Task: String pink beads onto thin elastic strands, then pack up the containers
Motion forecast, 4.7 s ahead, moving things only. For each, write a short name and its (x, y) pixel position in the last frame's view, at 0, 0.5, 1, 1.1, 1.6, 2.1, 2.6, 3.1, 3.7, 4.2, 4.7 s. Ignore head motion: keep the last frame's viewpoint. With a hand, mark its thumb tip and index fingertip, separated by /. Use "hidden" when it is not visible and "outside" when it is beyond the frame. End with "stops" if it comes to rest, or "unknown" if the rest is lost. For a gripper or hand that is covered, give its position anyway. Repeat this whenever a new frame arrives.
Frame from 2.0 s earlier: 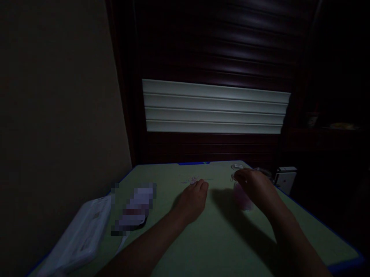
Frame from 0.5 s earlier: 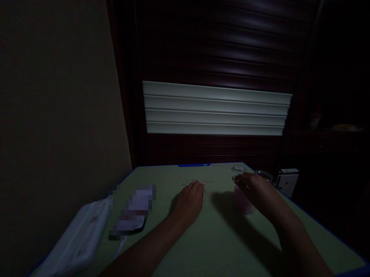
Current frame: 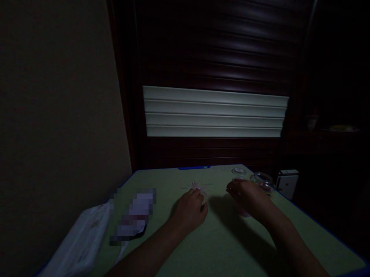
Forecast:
left hand: (205, 203)/(203, 204) (205, 203)/(203, 206) (201, 201)/(204, 204) (200, 202)/(205, 203) (200, 201)/(207, 199) (208, 202)/(214, 202) (208, 201)/(213, 202) (209, 202)/(212, 203) (208, 202)/(211, 202) (204, 198)/(207, 198) (204, 198)/(207, 201)
right hand: (232, 189)/(229, 194) (231, 190)/(230, 196) (230, 190)/(230, 197) (229, 190)/(230, 197) (227, 192)/(225, 196) (225, 199)/(218, 198) (226, 196)/(223, 202) (241, 187)/(239, 192) (253, 190)/(251, 198) (239, 185)/(235, 189) (228, 191)/(228, 199)

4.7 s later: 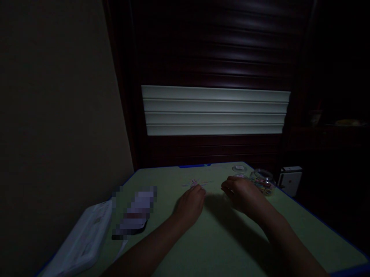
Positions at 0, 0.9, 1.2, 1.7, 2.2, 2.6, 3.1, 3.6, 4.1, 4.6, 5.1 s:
thin pale elastic strand: hidden hidden hidden hidden hidden hidden (215, 186) (217, 190) (223, 189) hidden hidden
left hand: (203, 195)/(206, 198) (206, 193)/(205, 194) (205, 192)/(205, 194) (201, 191)/(202, 196) (198, 191)/(202, 190) (204, 190)/(210, 186) (207, 192)/(214, 187) (208, 193)/(216, 189) (208, 193)/(214, 190) stops
right hand: (227, 188)/(227, 195) (226, 189)/(227, 196) (226, 189)/(227, 197) (226, 190)/(227, 197) (225, 192)/(226, 199) (224, 188)/(223, 193) (223, 190)/(215, 185) (224, 189)/(220, 193) (231, 187)/(229, 193) (250, 186)/(248, 192) (256, 186)/(254, 192)

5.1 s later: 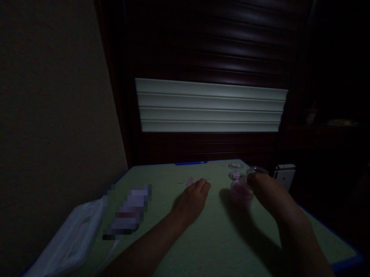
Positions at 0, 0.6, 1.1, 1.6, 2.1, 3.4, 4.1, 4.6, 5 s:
left hand: (205, 190)/(210, 190) (204, 190)/(210, 188) (202, 187)/(205, 189) (202, 191)/(204, 194) (207, 192)/(207, 197) (202, 187)/(206, 187) (212, 185)/(210, 186) (215, 186)/(212, 187) unknown
right hand: (252, 184)/(250, 189) (250, 182)/(248, 187) (228, 185)/(228, 188) (226, 186)/(223, 189) (225, 186)/(224, 191) (224, 188)/(225, 194) (218, 193)/(215, 193) (220, 192)/(217, 197) (223, 189)/(221, 196)

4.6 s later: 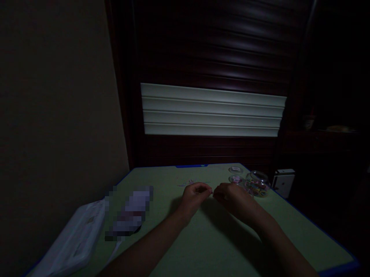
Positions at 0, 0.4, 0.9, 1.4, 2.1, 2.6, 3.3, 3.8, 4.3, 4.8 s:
right hand: (219, 195)/(217, 200) (222, 193)/(220, 199) (237, 184)/(237, 191) (250, 188)/(250, 195) (226, 187)/(222, 189) (203, 195)/(202, 198) (204, 204)/(192, 197) (203, 207)/(191, 199) (205, 202)/(198, 199) (208, 193)/(200, 190)

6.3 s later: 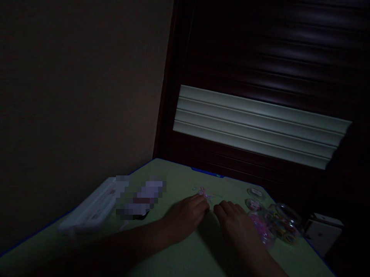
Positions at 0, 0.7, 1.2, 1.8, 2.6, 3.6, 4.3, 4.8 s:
left hand: (205, 211)/(207, 214) (206, 211)/(206, 214) (205, 211)/(206, 214) (204, 210)/(205, 213) (189, 186)/(188, 187) unknown
right hand: (224, 217)/(216, 218) (274, 219)/(273, 230) (270, 213)/(270, 223) (222, 215)/(217, 217) (217, 220)/(212, 219) (223, 215)/(218, 218) (224, 207)/(216, 202) (219, 206)/(214, 200)

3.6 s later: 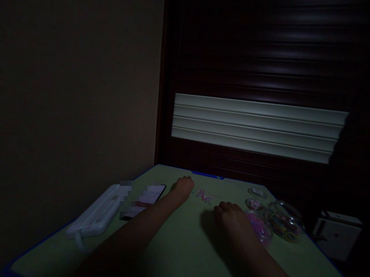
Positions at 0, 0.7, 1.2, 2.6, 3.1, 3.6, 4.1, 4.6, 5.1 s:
right hand: (221, 215)/(217, 218) (220, 207)/(213, 203) (215, 207)/(210, 201) (259, 217)/(260, 224) (264, 220)/(260, 225) (258, 208)/(254, 211) (219, 215)/(214, 221) (213, 220)/(209, 224) (213, 221)/(209, 225)

